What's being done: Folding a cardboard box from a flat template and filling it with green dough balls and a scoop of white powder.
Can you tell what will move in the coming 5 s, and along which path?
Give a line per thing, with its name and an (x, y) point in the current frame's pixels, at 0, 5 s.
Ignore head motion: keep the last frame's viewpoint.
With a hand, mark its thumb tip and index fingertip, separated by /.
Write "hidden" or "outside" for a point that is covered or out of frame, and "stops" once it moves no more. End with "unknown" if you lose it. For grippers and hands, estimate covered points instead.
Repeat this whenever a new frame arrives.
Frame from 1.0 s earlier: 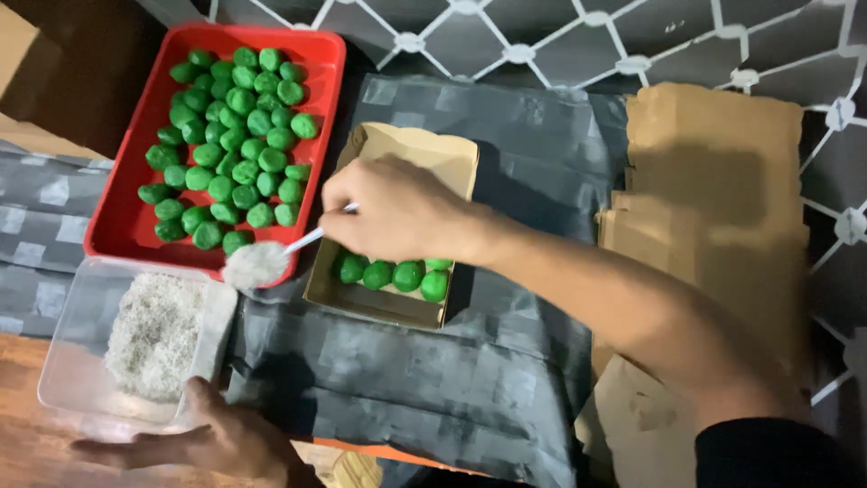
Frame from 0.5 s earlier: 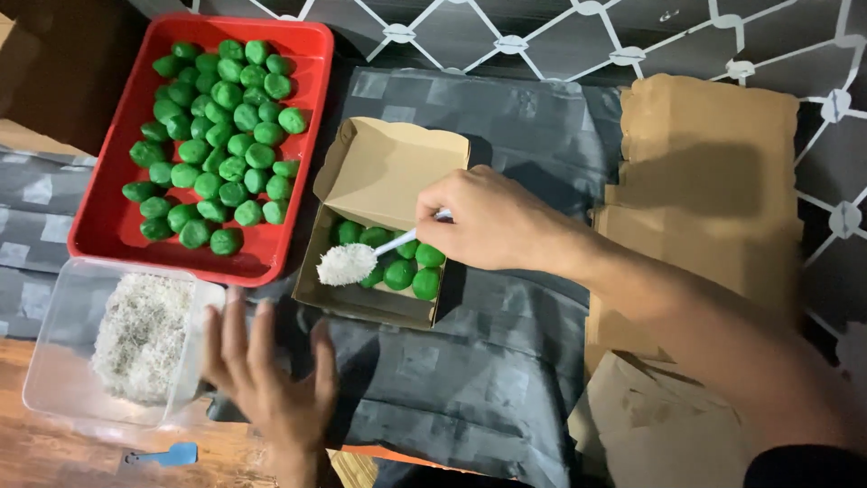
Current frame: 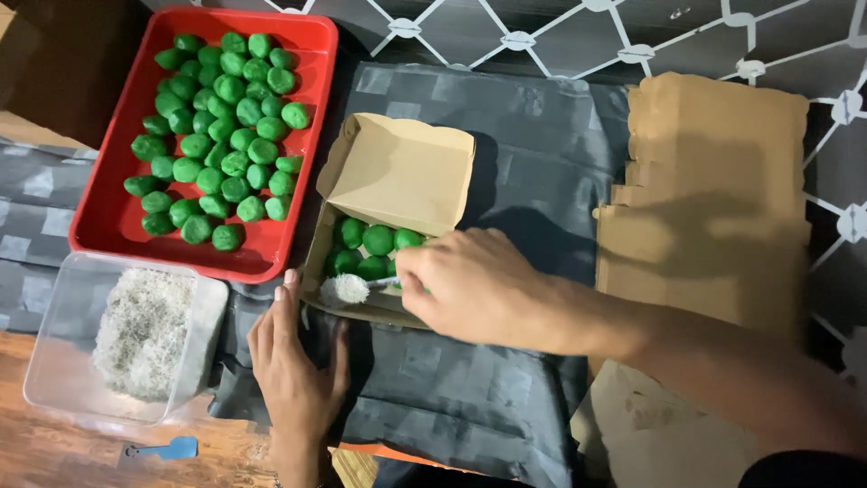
white plastic spoon: (368, 285) (337, 259)
left hand: (339, 321)/(282, 292) (280, 399)/(240, 373)
right hand: (412, 277)/(427, 291) (399, 237)/(382, 256)

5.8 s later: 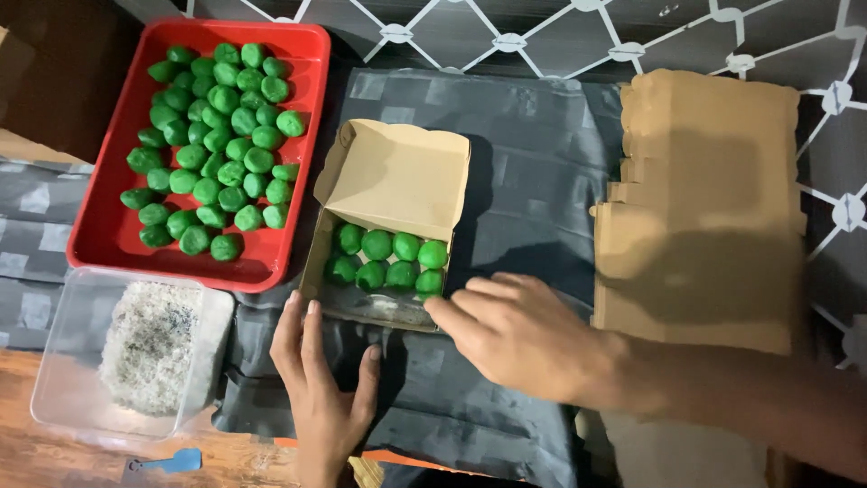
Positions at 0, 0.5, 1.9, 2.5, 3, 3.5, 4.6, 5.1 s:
brown cardboard box with hinged lid: (389, 226) (389, 226) (389, 226) (385, 228) (456, 173) (515, 153) (519, 173) (515, 183)
white plastic spoon: (401, 306) (413, 324) hidden (184, 324) stops
left hand: (371, 348)/(315, 306) (363, 348)/(297, 305) (364, 346)/(334, 311) (374, 350)/(286, 311) (392, 366)/(327, 310) (401, 352)/(369, 282) (426, 132)/(454, 109) (453, 170)/(467, 125)
right hand: (454, 321)/(438, 312) (469, 347)/(449, 330) (160, 359)/(180, 335) (468, 268)/(440, 261) (534, 202)/(512, 192) (612, 151)/(602, 145) (605, 157)/(590, 131) (578, 219)/(558, 138)

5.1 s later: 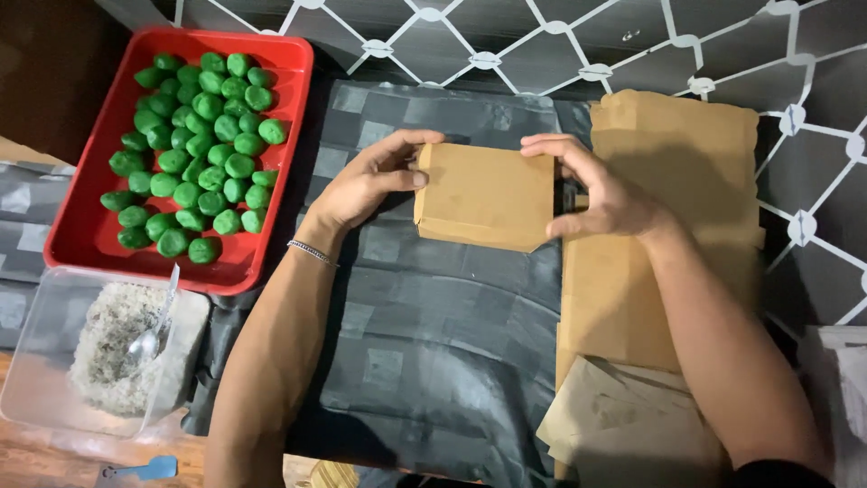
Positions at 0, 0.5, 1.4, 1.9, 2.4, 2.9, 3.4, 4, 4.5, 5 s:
brown cardboard box with hinged lid: (485, 197) (485, 165) (496, 165) (502, 167) (499, 168) (502, 165) (492, 162) (467, 156) (472, 158) (476, 156)
left hand: (426, 183)/(441, 140) (421, 147)/(420, 119) (436, 211)/(443, 125) (437, 205)/(422, 100) (437, 214)/(440, 123) (448, 215)/(444, 122) (438, 204)/(448, 128) (409, 192)/(427, 117) (449, 207)/(435, 128) (453, 201)/(452, 127)
right hand: (545, 232)/(527, 154) (531, 214)/(534, 144) (530, 209)/(528, 147) (561, 178)/(542, 120) (539, 215)/(533, 149) (547, 195)/(541, 131) (529, 219)/(528, 142) (530, 191)/(530, 139) (524, 207)/(519, 165) (523, 207)/(520, 162)

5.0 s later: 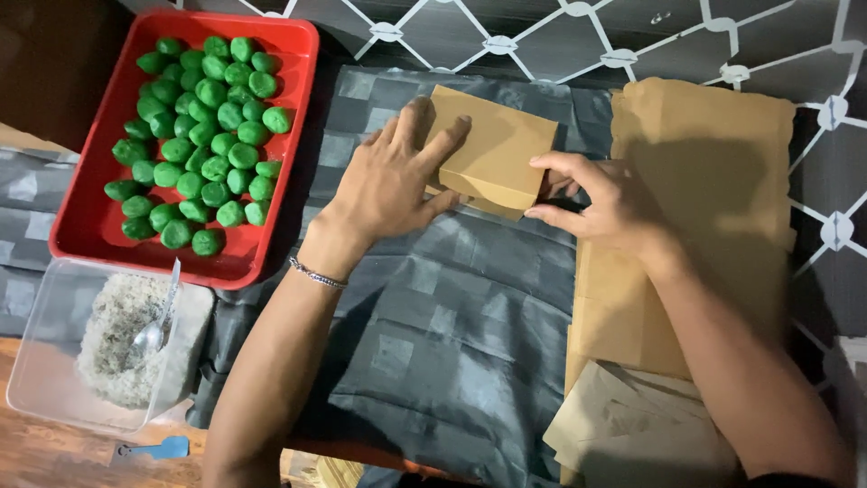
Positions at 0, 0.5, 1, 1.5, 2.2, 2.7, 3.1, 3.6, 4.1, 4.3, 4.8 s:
brown cardboard box with hinged lid: (488, 150) (489, 149) (489, 151) (488, 151) (489, 152) (489, 152) (489, 152) (476, 155) (478, 158) (488, 146) (528, 99)
left hand: (463, 197)/(463, 119) (480, 198)/(467, 118) (481, 202)/(470, 121) (479, 200)/(472, 125) (491, 195)/(479, 110) (468, 155)/(433, 94) (462, 157)/(436, 99) (433, 159)/(419, 102) (456, 204)/(430, 176) (439, 179)/(443, 154) (510, 122)/(433, 120)
right hand: (537, 205)/(535, 157) (534, 210)/(537, 147) (535, 206)/(534, 150) (535, 204)/(532, 157) (518, 237)/(513, 164) (538, 206)/(539, 177) (545, 188)/(565, 194) (553, 164)/(561, 111) (515, 231)/(528, 117) (521, 223)/(555, 111) (537, 197)/(615, 92)

